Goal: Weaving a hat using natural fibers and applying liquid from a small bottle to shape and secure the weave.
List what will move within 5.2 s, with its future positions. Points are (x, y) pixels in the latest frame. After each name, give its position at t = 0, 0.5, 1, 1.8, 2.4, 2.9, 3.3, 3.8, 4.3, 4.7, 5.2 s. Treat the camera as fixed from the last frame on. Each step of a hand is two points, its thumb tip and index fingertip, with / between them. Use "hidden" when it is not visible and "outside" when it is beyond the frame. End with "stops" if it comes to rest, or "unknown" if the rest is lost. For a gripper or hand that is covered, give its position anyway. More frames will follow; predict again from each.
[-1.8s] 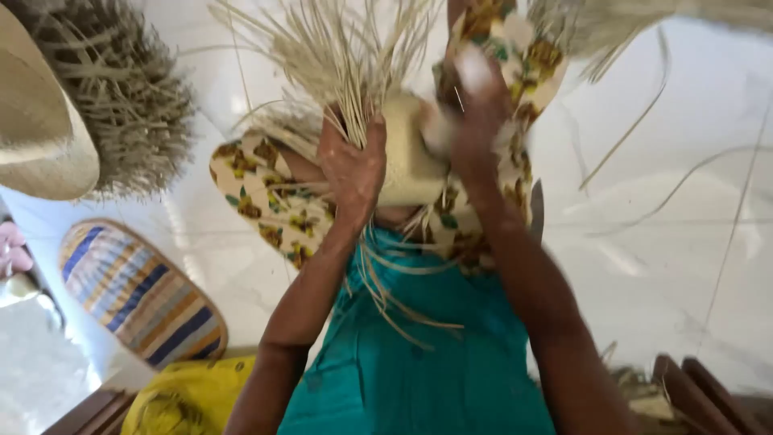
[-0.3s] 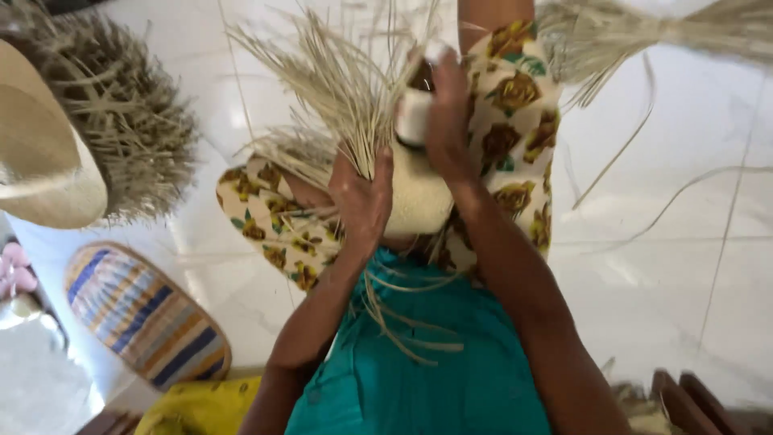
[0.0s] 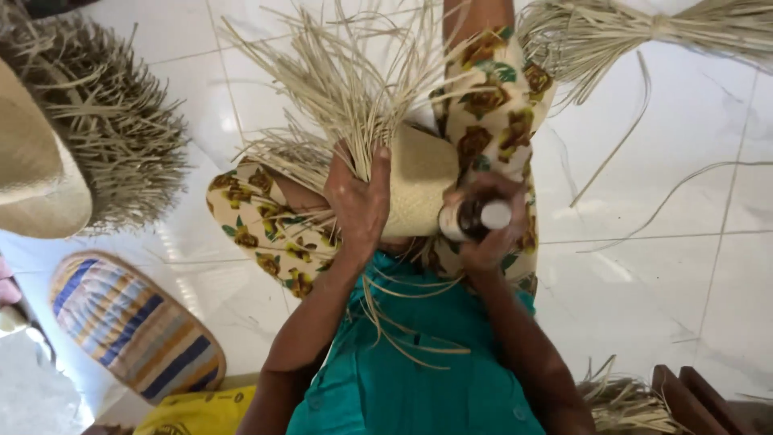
brown glass bottle with white cap: (471, 219) (463, 224) (444, 232) (434, 143) (444, 183) (428, 196) (438, 223) (402, 210) (425, 117) (452, 129) (447, 113)
partly woven straw hat with loose fibers: (405, 175) (404, 169) (400, 174) (387, 177) (395, 164) (393, 157) (389, 167) (387, 147) (391, 150) (393, 154) (400, 153)
left hand: (385, 147)/(346, 133) (380, 138)/(337, 123) (366, 140)/(354, 128) (369, 151)/(350, 136) (372, 139)/(359, 129) (349, 136)/(351, 115) (332, 147)/(361, 144) (324, 143)/(331, 118) (382, 145)/(362, 123) (366, 151)/(366, 150) (371, 158)/(359, 135)
right hand: (505, 229)/(481, 174) (488, 249)/(469, 179) (441, 241)/(432, 195) (488, 118)/(434, 91) (461, 163)/(451, 134) (436, 186)/(421, 166) (443, 261)/(432, 181) (376, 225)/(386, 190) (419, 71)/(421, 54) (476, 112)/(480, 91) (468, 84)/(452, 65)

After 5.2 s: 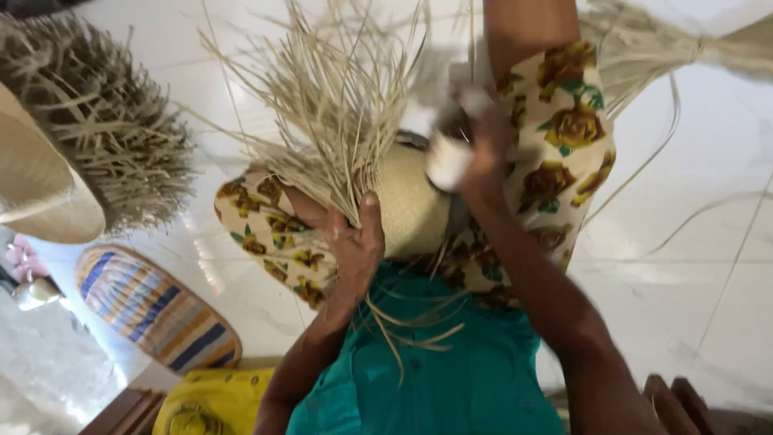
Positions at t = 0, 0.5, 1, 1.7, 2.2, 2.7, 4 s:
brown glass bottle with white cap: (453, 145) (444, 129) (424, 105) (461, 169) (483, 228) (474, 256) (487, 237)
partly woven straw hat with loose fibers: (400, 193) (402, 190) (404, 184) (404, 194) (412, 189) (411, 192) (413, 182)
left hand: (369, 199)/(356, 173) (374, 198)/(364, 181) (373, 187)/(366, 197) (374, 194)/(374, 207) (381, 190)/(376, 175) (358, 199)/(382, 211) (343, 195)/(366, 153)
right hand: (475, 115)/(459, 91) (472, 100)/(469, 72) (455, 116)/(433, 64) (479, 142)/(468, 102) (508, 229)/(500, 179) (505, 269)/(494, 192) (509, 268)/(493, 173)

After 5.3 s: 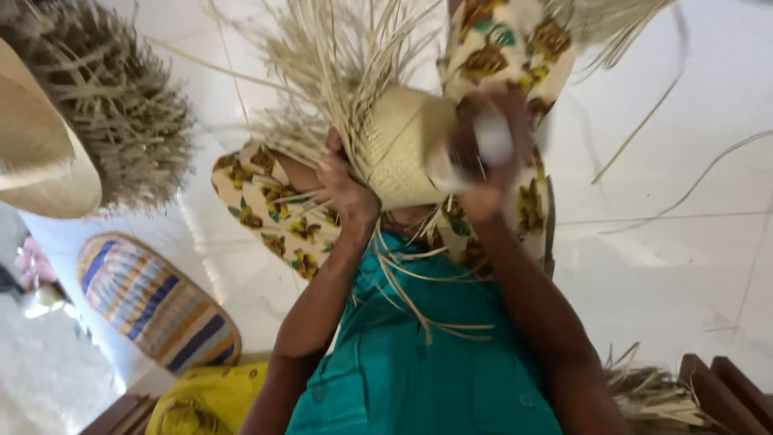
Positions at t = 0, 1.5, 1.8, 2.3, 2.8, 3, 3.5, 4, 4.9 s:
brown glass bottle with white cap: (471, 151) (425, 203) (471, 212) (485, 170) (471, 182) (426, 45) (421, 61) (501, 156) (679, 184)
partly woven straw hat with loose fibers: (397, 143) (399, 123) (404, 147) (407, 154) (403, 141) (409, 140) (405, 146) (391, 155) (392, 156)
left hand: (322, 162)/(335, 122) (330, 154)/(348, 131) (326, 171)/(338, 140) (335, 180)/(356, 164) (344, 154)/(362, 126) (339, 147)/(363, 117) (336, 142)/(370, 104) (340, 160)/(350, 133) (370, 141)/(357, 115)
right hand: (495, 152)/(469, 126) (426, 218)/(406, 164) (498, 216)/(477, 160) (446, 66)/(474, 25) (487, 208)/(481, 127) outside (442, 99)/outside (525, 120)/(483, 143) (694, 182)/(709, 172)

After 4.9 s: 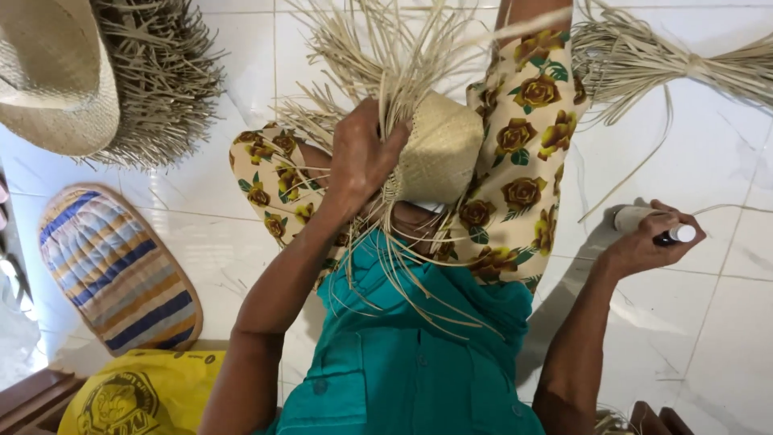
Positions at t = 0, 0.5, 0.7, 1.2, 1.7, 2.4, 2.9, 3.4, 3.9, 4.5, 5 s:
brown glass bottle with white cap: (650, 225) (634, 222) stops
partly woven straw hat with loose fibers: (423, 145) (420, 145) (417, 144) (418, 147) (425, 150) (427, 150) (435, 142) (439, 155) (435, 148) (424, 147) (418, 140)
left hand: (405, 126)/(397, 101) (408, 117)/(398, 113) (416, 99)/(405, 96) (325, 103)/(351, 61) (381, 121)/(392, 123) (394, 128)/(400, 131) (392, 184)/(375, 133) (424, 150)/(414, 135) (407, 179)/(399, 163) (426, 84)/(413, 89) (288, 7)/outside
right hand: (666, 221)/(679, 214) (629, 222)/(670, 208) (602, 217)/(620, 198) (425, 135)/(409, 116) (414, 108)/(413, 103) (413, 89)/(418, 100) (585, 124)/(612, 89) (516, 118)/(494, 102) (529, 124)/(512, 108) (616, 229)/(625, 209) (637, 249)/(711, 245)

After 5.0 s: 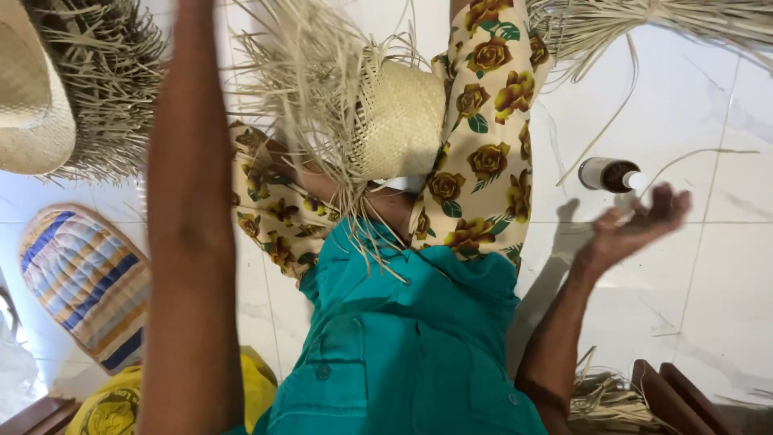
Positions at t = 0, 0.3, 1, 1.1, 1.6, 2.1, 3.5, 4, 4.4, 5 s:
brown glass bottle with white cap: (609, 175) (604, 179) (453, 178) (453, 153) (465, 112) (384, 54) (397, 53) (397, 102) (438, 89) (457, 103)
partly woven straw hat with loose fibers: (389, 118) (389, 118) (390, 123) (382, 124) (395, 133) (383, 133) (373, 116) (368, 113) (380, 121) (387, 124)
left hand: (233, 0)/outside (166, 82)/(126, 68) (379, 139)/(392, 105) (320, 135)/(327, 76) (387, 120)/(367, 79) (345, 81)/(358, 76) (320, 101)/(331, 79) (288, 95)/(329, 72) (285, 106)/(333, 74) (307, 112)/(334, 80)
right hand: (615, 205)/(686, 191) (585, 177)/(629, 161) (435, 181)/(456, 151) (432, 150)/(458, 117) (443, 94)/(491, 65) (380, 24)/(384, 16) (421, 26)/(401, 14) (427, 101)/(405, 70) (470, 77)/(473, 63) (471, 84)/(475, 54)

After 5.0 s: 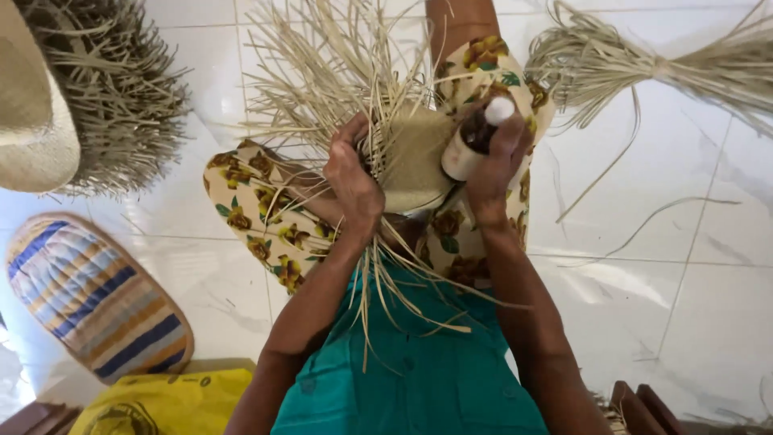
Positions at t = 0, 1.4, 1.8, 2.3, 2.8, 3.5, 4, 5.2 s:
brown glass bottle with white cap: (473, 140) (452, 144) (446, 98) (452, 151) (441, 209) (425, 66) (423, 77) (462, 186)
left hand: (342, 150)/(364, 118) (333, 136)/(361, 111) (331, 132)/(361, 105) (328, 129)/(360, 101) (318, 124)/(359, 95) (325, 122)/(364, 91) (335, 137)/(363, 111) (386, 144)/(356, 104)
right hand: (486, 123)/(491, 96) (438, 119)/(464, 94) (454, 99)/(464, 75) (443, 140)/(457, 112) (427, 185)/(434, 167) (457, 54)/(457, 26) (453, 47)/(442, 34) (485, 154)/(451, 166)

